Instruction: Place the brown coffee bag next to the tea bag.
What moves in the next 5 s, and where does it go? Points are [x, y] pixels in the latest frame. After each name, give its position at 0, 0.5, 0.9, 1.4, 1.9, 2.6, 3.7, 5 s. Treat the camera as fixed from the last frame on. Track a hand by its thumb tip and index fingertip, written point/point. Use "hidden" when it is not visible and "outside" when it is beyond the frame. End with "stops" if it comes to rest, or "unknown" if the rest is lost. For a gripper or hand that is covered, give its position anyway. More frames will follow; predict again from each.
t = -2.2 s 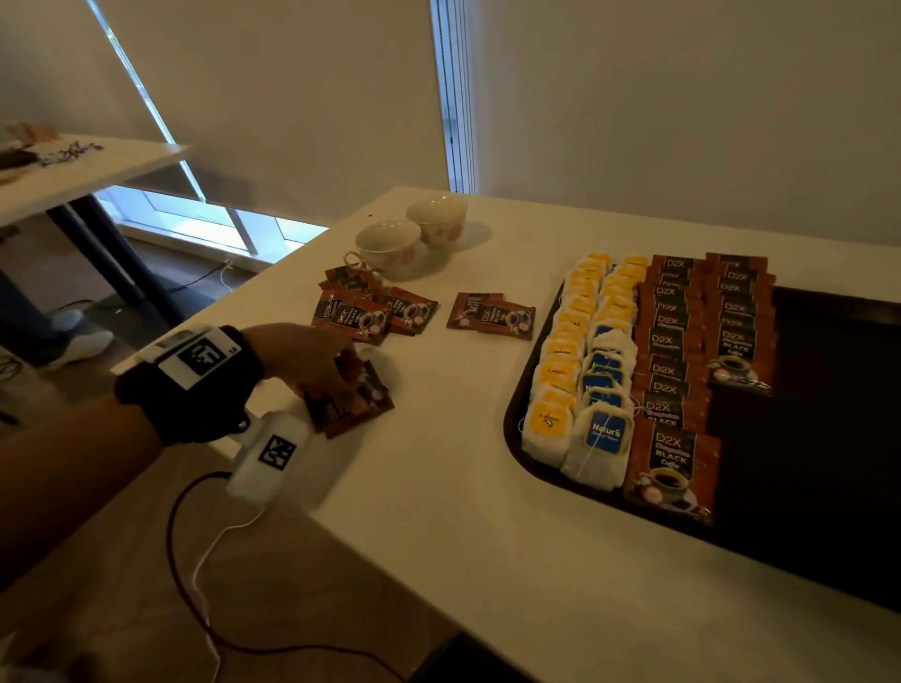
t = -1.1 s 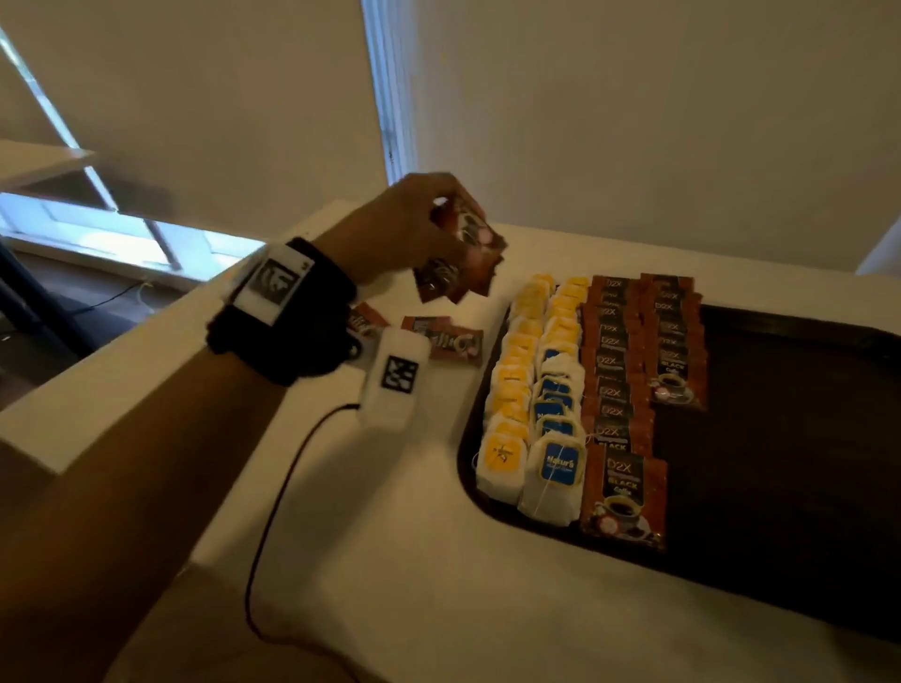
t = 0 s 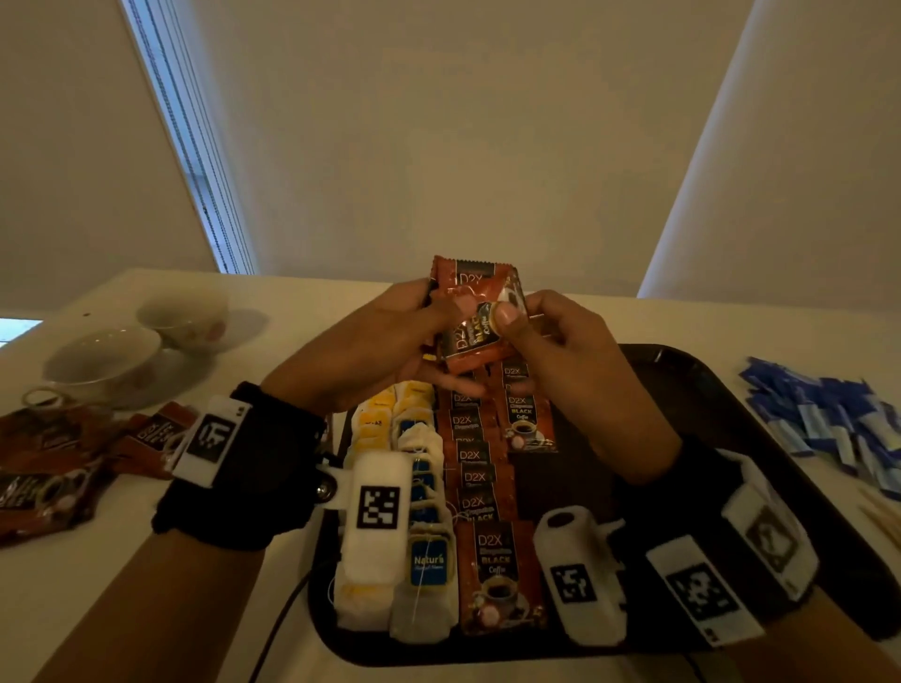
bunch of brown coffee sachets: [476, 313] [467, 312] [448, 301] [412, 271] [404, 260] [433, 284] [433, 282] [437, 306]
brown coffee sachet: hidden hidden [479, 337] [544, 408] [532, 443] [522, 434] hidden hidden
brown coffee sachet: hidden hidden hidden hidden hidden [454, 290] [545, 457] [532, 458]
left hand: [475, 297]/[499, 288] [478, 329]/[488, 285] [466, 310]/[469, 277] [420, 261]/[426, 246] [415, 261]/[417, 235] [444, 294]/[441, 257] [447, 288]/[456, 261] [477, 283]/[477, 278]
right hand: [498, 301]/[499, 308] [493, 320]/[508, 285] [511, 312]/[519, 316] [565, 390]/[572, 389] [560, 435]/[562, 432] [508, 321]/[511, 333] [573, 437]/[571, 440] [538, 369]/[542, 363]

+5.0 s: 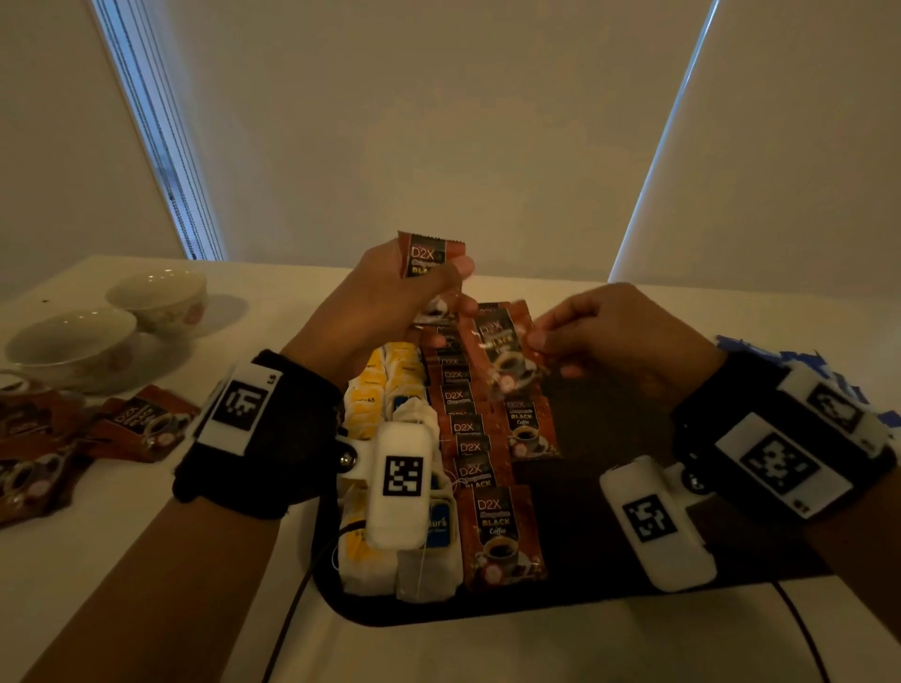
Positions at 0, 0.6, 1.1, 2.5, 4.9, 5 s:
bunch of brown coffee sachets: [432, 277] [428, 277] [430, 277] [535, 452] stops
brown coffee sachet: [504, 348] [535, 446] [528, 438] hidden hidden hidden
bunch of brown coffee sachets: [31, 479] [31, 479] [31, 479] [31, 479] hidden [411, 304]
left hand: [473, 253]/[470, 250] [427, 256]/[445, 257] [431, 256]/[446, 256] [465, 273]/[457, 264] unknown
right hand: [530, 341]/[533, 335] [565, 438]/[559, 419] [549, 425]/[549, 419] [561, 446]/[561, 428] unknown

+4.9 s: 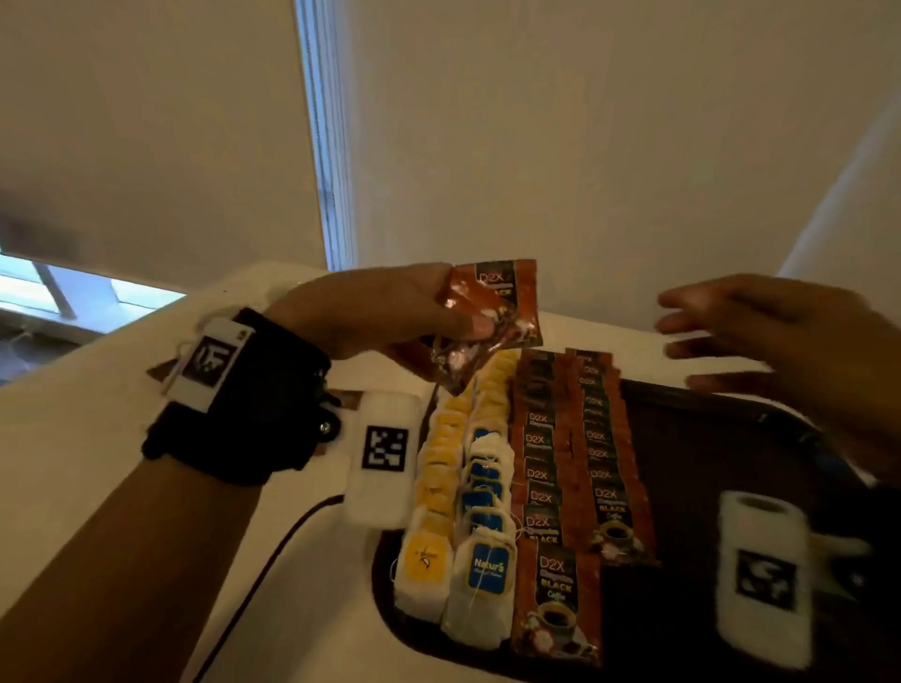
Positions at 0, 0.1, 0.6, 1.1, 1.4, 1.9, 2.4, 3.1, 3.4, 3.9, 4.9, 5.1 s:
bunch of brown coffee sachets: hidden [516, 339] [546, 336] [567, 336] [575, 313] [578, 339] [579, 329] [544, 298] [546, 304] [560, 329] [569, 335] [569, 334]
brown coffee sachet: hidden hidden hidden hidden hidden hidden [638, 358] [639, 552] [628, 544] [621, 535] hidden hidden
brown coffee sachet: hidden hidden hidden hidden hidden hidden hidden hidden hidden [571, 334] [651, 579] [641, 574]

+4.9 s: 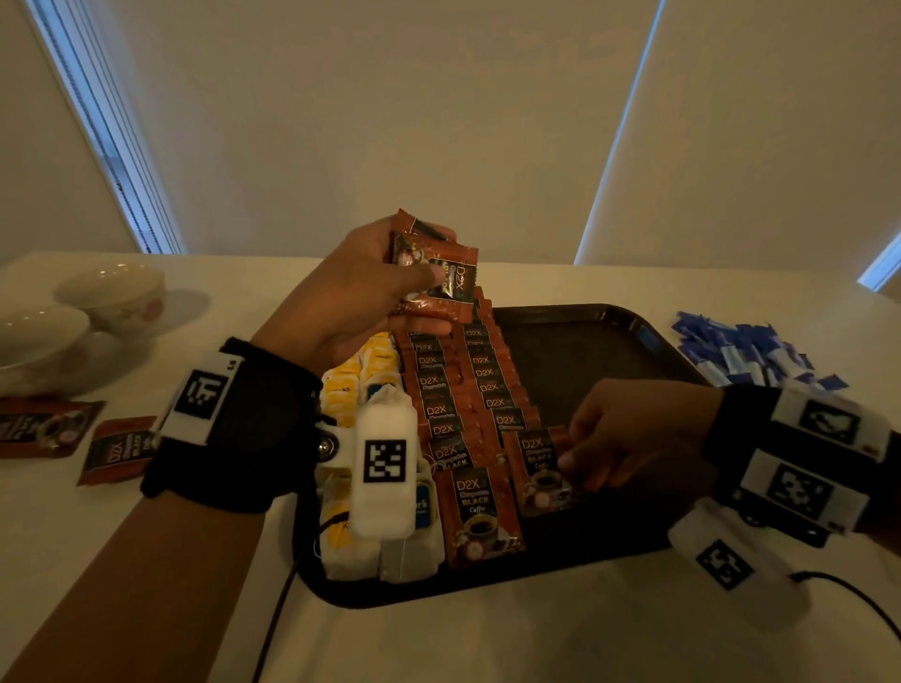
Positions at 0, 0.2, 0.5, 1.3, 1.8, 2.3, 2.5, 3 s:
bunch of brown coffee sachets: [434, 273] [433, 272] [442, 282] [436, 275] [464, 295] [399, 252] [404, 259] [434, 284]
brown coffee sachet: [542, 470] [534, 469] [524, 464] [522, 462] [522, 462] hidden hidden hidden
brown coffee sachet: [436, 279] [436, 278] [446, 287] [507, 315] [512, 344] [537, 486] [535, 481] [529, 472]
left hand: [448, 269]/[460, 236] [447, 268]/[457, 234] [457, 278]/[463, 246] [483, 281]/[480, 261] [507, 320]/[500, 291] [441, 247]/[444, 236] [446, 252]/[449, 241] [449, 253]/[477, 253]
right hand: [559, 459]/[569, 468] [552, 458]/[554, 461] [537, 455]/[540, 454] [533, 296]/[532, 295] [537, 351]/[536, 348] [556, 469]/[534, 430] [553, 467]/[535, 430] [519, 403]/[521, 372]

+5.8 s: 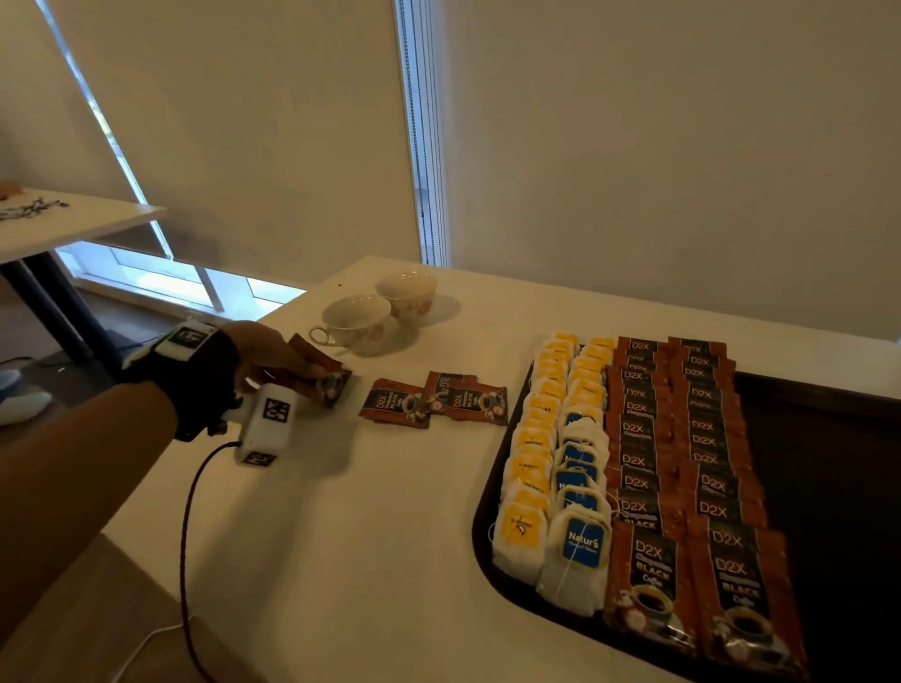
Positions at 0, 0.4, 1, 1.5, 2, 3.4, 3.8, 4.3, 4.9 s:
bunch of brown coffee sachets: hidden hidden [493, 322] [688, 308] [704, 327] [599, 256] [592, 253] stops
brown coffee sachet: hidden hidden hidden hidden hidden [772, 620] [767, 616] [744, 597] [750, 564]

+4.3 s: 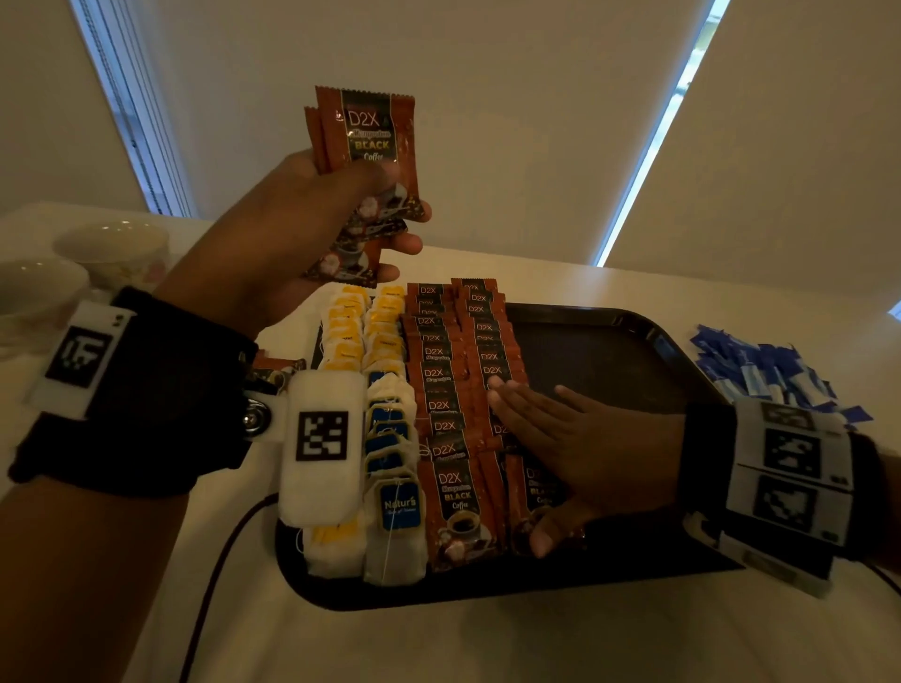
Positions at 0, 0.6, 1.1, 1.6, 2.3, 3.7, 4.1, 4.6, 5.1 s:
bunch of brown coffee sachets: [365, 183] [359, 181] [348, 175] [348, 173] [350, 177] [356, 178] [367, 190] [430, 276] [382, 226]
brown coffee sachet: [542, 500] [542, 470] [546, 479] [546, 479] [546, 479] [546, 479] [546, 479] [546, 479] hidden
brown coffee sachet: hidden hidden hidden hidden hidden hidden hidden [477, 275] [500, 497]
left hand: [396, 161]/[417, 171] [389, 162]/[409, 173] [379, 155]/[400, 166] [380, 160]/[398, 163] [381, 165]/[397, 170] [390, 163]/[407, 169] [398, 176]/[417, 173] [492, 293]/[498, 276] [400, 186]/[447, 204]
right hand: [534, 552]/[494, 393] [531, 507]/[497, 369] [491, 265]/[481, 311] [565, 293]/[575, 335] [511, 406]/[524, 330] [541, 329]/[526, 358] [547, 316]/[526, 348] [501, 273]/[509, 278] [522, 471]/[526, 469]

